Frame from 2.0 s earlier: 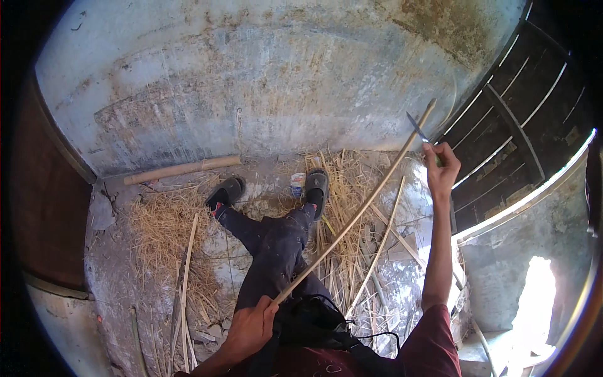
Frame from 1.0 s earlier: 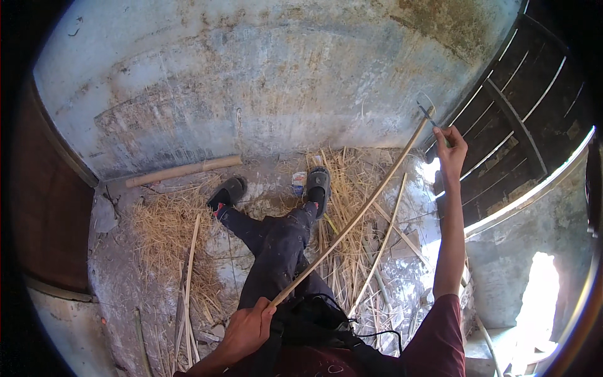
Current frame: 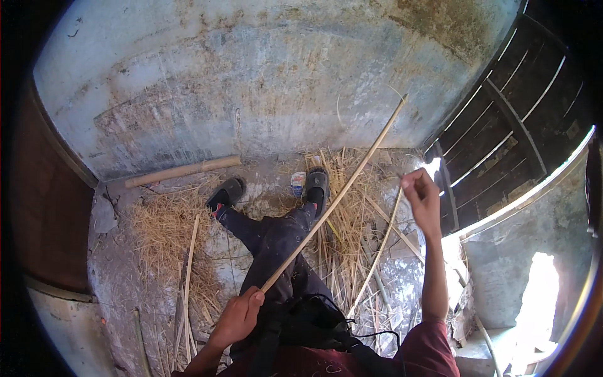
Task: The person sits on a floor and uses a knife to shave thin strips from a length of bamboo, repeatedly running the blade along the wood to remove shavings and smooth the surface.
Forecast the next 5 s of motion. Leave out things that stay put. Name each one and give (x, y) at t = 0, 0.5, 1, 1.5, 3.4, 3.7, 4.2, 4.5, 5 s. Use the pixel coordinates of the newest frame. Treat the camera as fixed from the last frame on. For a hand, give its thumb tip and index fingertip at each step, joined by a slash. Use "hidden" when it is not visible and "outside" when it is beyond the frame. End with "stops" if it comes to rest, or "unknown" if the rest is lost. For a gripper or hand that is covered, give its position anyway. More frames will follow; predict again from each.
long bamboo strip: (339, 198) (353, 189) (364, 189) (363, 187) (363, 195) (366, 199) (368, 198) (364, 198) (360, 198)
knife with green handle: (407, 182) (327, 251) (324, 255) (327, 256) (373, 207) (346, 240) (350, 236) (350, 234) (349, 227)
left hand: (258, 292)/(259, 304) (279, 274)/(286, 297) (290, 275)/(296, 295) (292, 275)/(292, 282) (292, 289)/(289, 295) (286, 288)/(288, 304) (288, 291)/(289, 310) (285, 290)/(287, 307) (282, 289)/(284, 305)
right hand: (403, 182)/(406, 182) (332, 261)/(338, 254) (321, 266)/(330, 259) (328, 265)/(340, 262) (368, 217)/(377, 225) (345, 244)/(354, 245) (347, 241)/(360, 246) (346, 238)/(360, 243) (348, 232)/(362, 235)

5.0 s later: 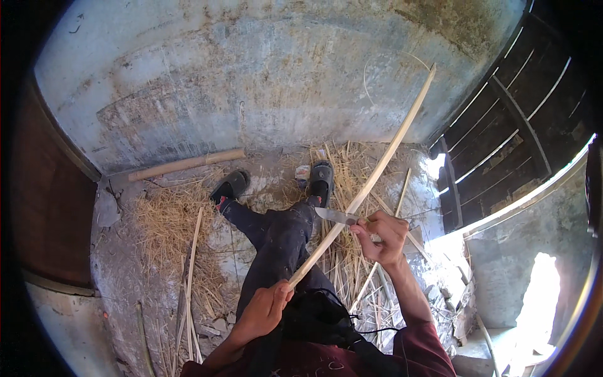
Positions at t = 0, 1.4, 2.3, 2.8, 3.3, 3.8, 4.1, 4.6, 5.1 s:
long bamboo strip: (365, 191) (359, 200) (358, 211) (348, 188) (356, 206) (357, 212) (369, 200) (359, 179) (367, 182)
knife with green handle: (353, 221) (387, 175) (440, 133) (405, 172) (390, 178) (389, 183) (397, 188) (338, 247) (340, 241)
left hand: (285, 284)/(286, 300) (274, 293)/(276, 305) (268, 304)/(268, 314) (265, 284)/(272, 303) (274, 288)/(275, 298) (303, 259)/(307, 255) (308, 257)/(307, 275) (312, 259)/(301, 262) (314, 265)/(301, 269)
right hand: (353, 226)/(366, 229) (385, 178)/(395, 179) (443, 139)/(446, 143) (395, 171)/(384, 167) (388, 174)/(372, 186) (384, 183)/(367, 197) (393, 189)/(378, 187) (336, 258)/(345, 246) (337, 253)/(347, 245)

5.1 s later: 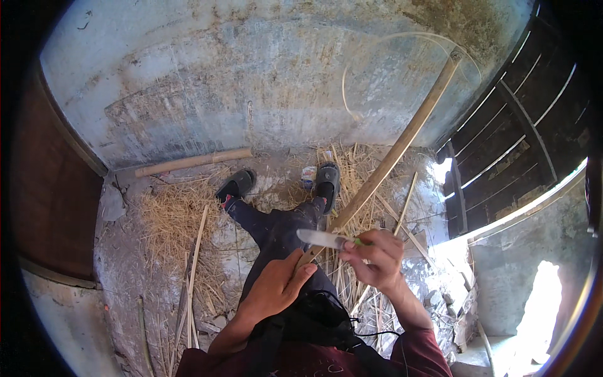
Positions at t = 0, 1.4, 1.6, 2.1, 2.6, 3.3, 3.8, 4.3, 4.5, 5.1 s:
long bamboo strip: (371, 184) (382, 185) (379, 187) (381, 192) (382, 200) (379, 200) (374, 205) (367, 206) (365, 199) (372, 193)
knife with green handle: (342, 242) (341, 251) (356, 235) (356, 237) (395, 208) (376, 216) (415, 173) (406, 179) (381, 203) (356, 226)
left hand: (315, 265)/(302, 269) (313, 270)/(306, 282) (313, 271)/(306, 284) (312, 274)/(304, 286) (309, 283)/(303, 289) (302, 284)/(295, 296) (299, 288)/(294, 296) (293, 289)/(288, 294) (291, 284)/(287, 294) (290, 276)/(283, 302)
right hand: (339, 254)/(349, 246) (342, 256)/(352, 255) (351, 247)/(361, 246) (361, 240)/(371, 243) (383, 218)/(393, 222) (377, 222)/(388, 226) (409, 185)/(416, 190) (406, 187)/(412, 188) (382, 212)/(390, 214) (354, 240)/(369, 238)

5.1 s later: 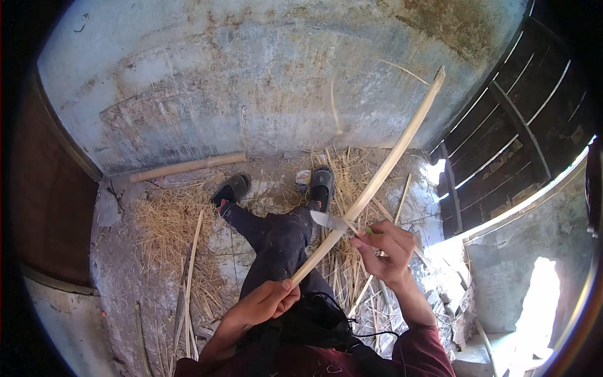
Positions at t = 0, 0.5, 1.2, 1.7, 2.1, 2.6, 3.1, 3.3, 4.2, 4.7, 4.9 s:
long bamboo strip: (367, 195) (369, 198) (367, 202) (363, 204) (359, 204) (352, 207) (347, 213) (346, 213) (349, 224) (353, 222) (343, 210)
knife with green handle: (351, 227) (362, 222) (364, 219) (359, 219) (373, 208) (393, 179) (403, 166) (385, 171) (410, 153) (423, 151) (411, 155)
left hand: (288, 278)/(282, 304) (290, 281)/(284, 306) (293, 289)/(286, 306) (290, 288)/(283, 305) (290, 286)/(282, 305) (286, 290)/(283, 301) (280, 295)/(279, 303) (278, 298)/(278, 304) (278, 302)/(280, 306) (280, 298)/(280, 304) (275, 292)/(274, 305)
right hand: (350, 241)/(365, 239) (363, 231)/(376, 233) (364, 229)/(373, 229) (362, 227)/(371, 234) (374, 218)/(378, 226) (388, 192)/(393, 198) (398, 167)/(403, 171) (394, 172)/(399, 175) (413, 159)/(418, 159) (420, 153)/(424, 158) (416, 163)/(415, 164)

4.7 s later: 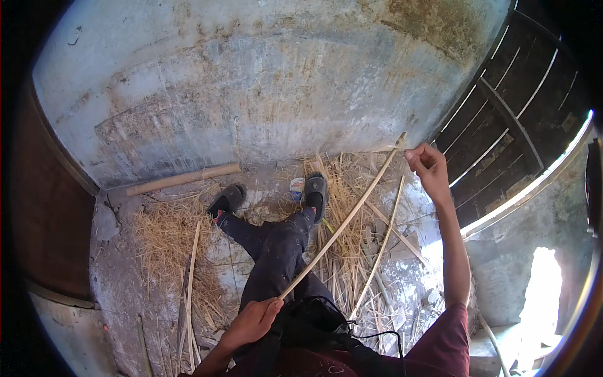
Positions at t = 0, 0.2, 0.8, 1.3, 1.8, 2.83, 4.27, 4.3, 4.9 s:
long bamboo strip: (345, 225) (334, 215) (308, 204) (322, 198) (327, 187) (318, 174) (321, 167) stops
knife with green handle: (408, 152) (397, 156) (378, 191) (356, 212) (313, 247) (319, 251) (325, 262) stops
left hand: (278, 303)/(279, 309) (273, 297)/(273, 310) (260, 271)/(267, 295) (273, 268)/(276, 288) (288, 259)/(295, 272) (292, 259)/(288, 263) (295, 266)/(289, 261) stops
right hand: (405, 154)/(410, 159) (402, 163)/(401, 165) (384, 202)/(385, 190) (359, 224)/(367, 210) (317, 257)/(323, 244) (318, 260)/(328, 251) (323, 273)/(333, 264) stops

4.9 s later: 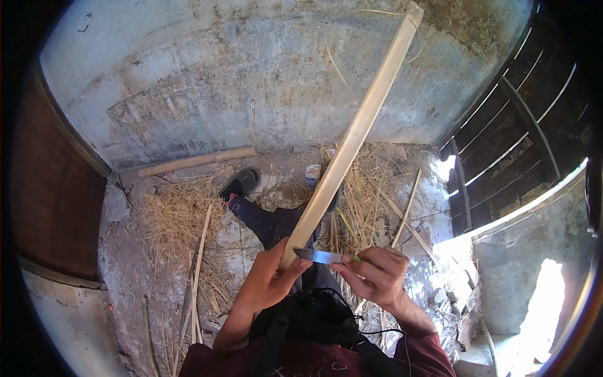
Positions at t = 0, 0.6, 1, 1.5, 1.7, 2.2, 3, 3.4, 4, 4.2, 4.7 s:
long bamboo strip: (347, 154) (347, 153) (348, 152) (347, 151) (349, 150) (362, 151) (349, 158) (348, 162) (348, 162) (348, 163) (358, 164)
knife with green handle: (340, 258) (340, 259) (340, 260) (341, 261) (341, 260) (345, 259) (348, 252) (359, 241) (355, 241) (344, 243) (350, 240)
left hand: (310, 261)/(303, 249) (309, 260)/(302, 252) (309, 259)/(305, 251) (310, 257)/(305, 249) (310, 258)/(306, 254) (313, 258)/(308, 260) (314, 260)/(309, 251) (311, 259)/(306, 254) (310, 256)/(306, 256) (313, 257)/(309, 252) (314, 257)/(311, 259)
right hand: (337, 268)/(350, 264) (336, 270)/(349, 266) (336, 271)/(347, 265) (335, 269)/(347, 266) (336, 269)/(347, 265) (339, 266)/(351, 264) (342, 261)/(355, 258) (353, 249)/(368, 249) (350, 252)/(363, 247) (344, 252)/(353, 241) (345, 253)/(350, 239)

